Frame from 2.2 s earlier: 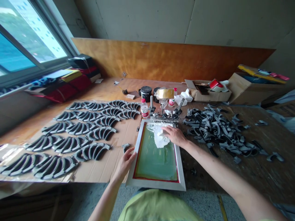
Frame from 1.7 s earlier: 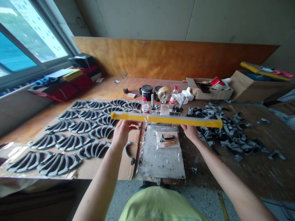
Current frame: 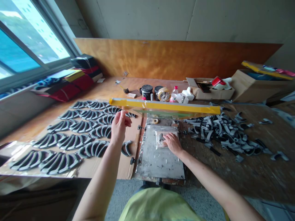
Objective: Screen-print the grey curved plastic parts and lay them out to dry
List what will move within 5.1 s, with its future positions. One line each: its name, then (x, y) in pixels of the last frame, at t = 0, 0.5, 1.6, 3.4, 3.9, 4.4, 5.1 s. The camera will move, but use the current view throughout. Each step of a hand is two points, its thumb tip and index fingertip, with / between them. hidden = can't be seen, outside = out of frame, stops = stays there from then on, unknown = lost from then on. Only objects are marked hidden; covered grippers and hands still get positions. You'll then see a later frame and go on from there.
screen printing frame: (164, 110) (159, 142) (157, 152) (163, 110) (163, 110) (159, 144) (157, 153)
small wooden squeegee: (162, 111) (162, 111) (162, 135) hidden hidden (164, 114) (164, 132)
grey curved plastic part: (164, 138) hidden hidden (116, 152) stops
grey curved plastic part: hidden hidden hidden (198, 139) (164, 138) hidden hidden
left hand: (124, 113)/(128, 116) (126, 130)/(132, 132) (137, 149)/(138, 147) (120, 152)/(119, 159) (122, 126)/(125, 129) (127, 131)/(134, 133) (138, 149)/(138, 145)
right hand: (164, 141)/(162, 139) (181, 127)/(178, 124) (169, 136)/(164, 137) (197, 142)/(196, 140) (170, 141)/(165, 139) (181, 131)/(177, 126) (168, 134)/(165, 136)

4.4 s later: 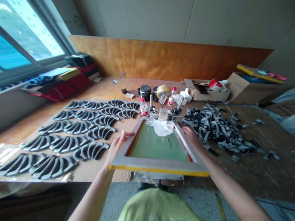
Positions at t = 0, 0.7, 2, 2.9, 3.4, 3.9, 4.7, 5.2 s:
screen printing frame: (158, 145) (156, 154) (163, 119) (165, 111) (165, 111) (158, 147) (156, 154) (156, 154)
small wooden squeegee: (163, 115) (163, 133) (164, 113) (164, 113) (164, 113) (164, 113) (167, 138) (165, 131)
grey curved plastic part: hidden hidden (166, 139) (109, 160) (111, 157) stops
grey curved plastic part: hidden hidden hidden (209, 147) (165, 139) hidden hidden hidden
left hand: (127, 133)/(133, 135) (137, 150)/(136, 146) (126, 111)/(134, 113) (111, 161)/(114, 169) (122, 131)/(124, 132) (127, 132)/(133, 134) (137, 149)/(135, 145) (136, 148)/(134, 144)
right hand: (180, 132)/(176, 127) (167, 135)/(164, 137) (176, 127)/(177, 126) (208, 152)/(210, 150) (171, 142)/(167, 140) (177, 132)/(174, 130) (170, 139)/(168, 142) (164, 134)/(161, 131)

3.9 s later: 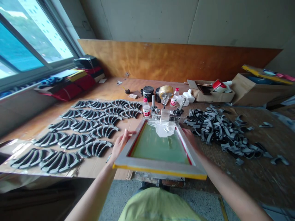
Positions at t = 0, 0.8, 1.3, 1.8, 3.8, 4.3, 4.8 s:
screen printing frame: (159, 147) (157, 153) (157, 153) (164, 124) (170, 113) stops
small wooden squeegee: (165, 116) (168, 138) (166, 131) (166, 113) stops
grey curved plastic part: (129, 146) (129, 146) (129, 146) (129, 146) (129, 146) (129, 145) (127, 136)
grey curved plastic part: (124, 148) (124, 148) (124, 148) (124, 148) (124, 148) (124, 147) (121, 137)
grey curved plastic part: (119, 151) (119, 151) (119, 151) (119, 151) (119, 151) (118, 149) (116, 137)
grey curved plastic part: (114, 155) (114, 155) (114, 155) (114, 155) (114, 155) (112, 154) (110, 140)
grey curved plastic part: hidden hidden hidden (167, 139) (107, 162) (106, 162) (105, 145)
left hand: (129, 131)/(135, 133) (138, 148)/(137, 144) (137, 147)/(136, 144) (128, 116)/(134, 118) (116, 158)/(114, 162) (130, 150)/(122, 152) (127, 144)/(120, 143)
right hand: (178, 132)/(176, 130) (172, 139)/(169, 142) (166, 135)/(162, 131) (179, 129)/(179, 127) unknown

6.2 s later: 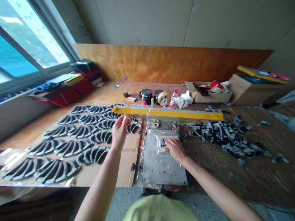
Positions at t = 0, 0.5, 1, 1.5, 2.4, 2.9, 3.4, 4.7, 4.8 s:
screen printing frame: (166, 115) (161, 152) (159, 157) (159, 158) (165, 115) (157, 116) (157, 116) (160, 148) (159, 159)
small wooden squeegee: (166, 116) (166, 116) (165, 130) (166, 137) (168, 122) (169, 112) stops
grey curved plastic part: (164, 142) hidden hidden hidden (168, 143) (144, 154) hidden hidden hidden
left hand: (126, 118)/(130, 121) (130, 141)/(136, 142) (139, 157)/(138, 152) (138, 157)/(138, 153) (126, 114)/(134, 118) (146, 154)/(148, 164) unknown
right hand: (167, 146)/(163, 142) (182, 132)/(179, 130) (167, 133)/(166, 133) (170, 138)/(167, 141) (176, 137)/(176, 134) (168, 153)/(167, 150) (195, 136)/(194, 135) (183, 129)/(180, 128) (179, 127)/(178, 122)

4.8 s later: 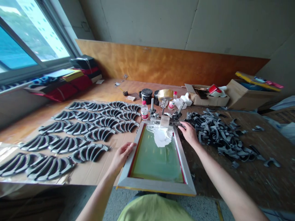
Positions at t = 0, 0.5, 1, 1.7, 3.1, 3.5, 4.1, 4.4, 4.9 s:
screen printing frame: (157, 158) (156, 156) (156, 157) (165, 122) (163, 115) (160, 146) (156, 156) stops
small wooden squeegee: (165, 122) (165, 135) (163, 143) (165, 115) (165, 115) (165, 115) (164, 132) (166, 143) (166, 142)
left hand: (134, 144)/(136, 143) (137, 152)/(136, 147) (137, 151)/(136, 148) (128, 117)/(135, 120) (126, 118)/(130, 122) (129, 132)/(135, 136) (137, 151)/(137, 148) stops
right hand: (178, 127)/(177, 123) (167, 138)/(164, 139) (168, 143)/(163, 144) (179, 128)/(180, 126) (165, 146)/(161, 145) (178, 136)/(173, 132) (167, 135)/(164, 135) (171, 143)/(167, 146) (167, 142)/(163, 142)

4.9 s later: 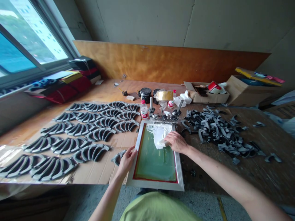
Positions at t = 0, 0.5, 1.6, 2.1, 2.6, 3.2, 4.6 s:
screen printing frame: (156, 155) (162, 133) (159, 114) (159, 114) (158, 147) (156, 155) (162, 114)
small wooden squeegee: (165, 141) (163, 116) (163, 116) (163, 116) (163, 116) (164, 134) hidden
grey curved plastic part: hidden hidden (202, 130) (165, 141) hidden hidden (165, 142)
right hand: (167, 141)/(163, 141) (177, 121)/(178, 118) (200, 137)/(201, 133) (168, 144)/(164, 141) (180, 133)/(179, 132) (167, 136)/(163, 137) (172, 138)/(172, 134)

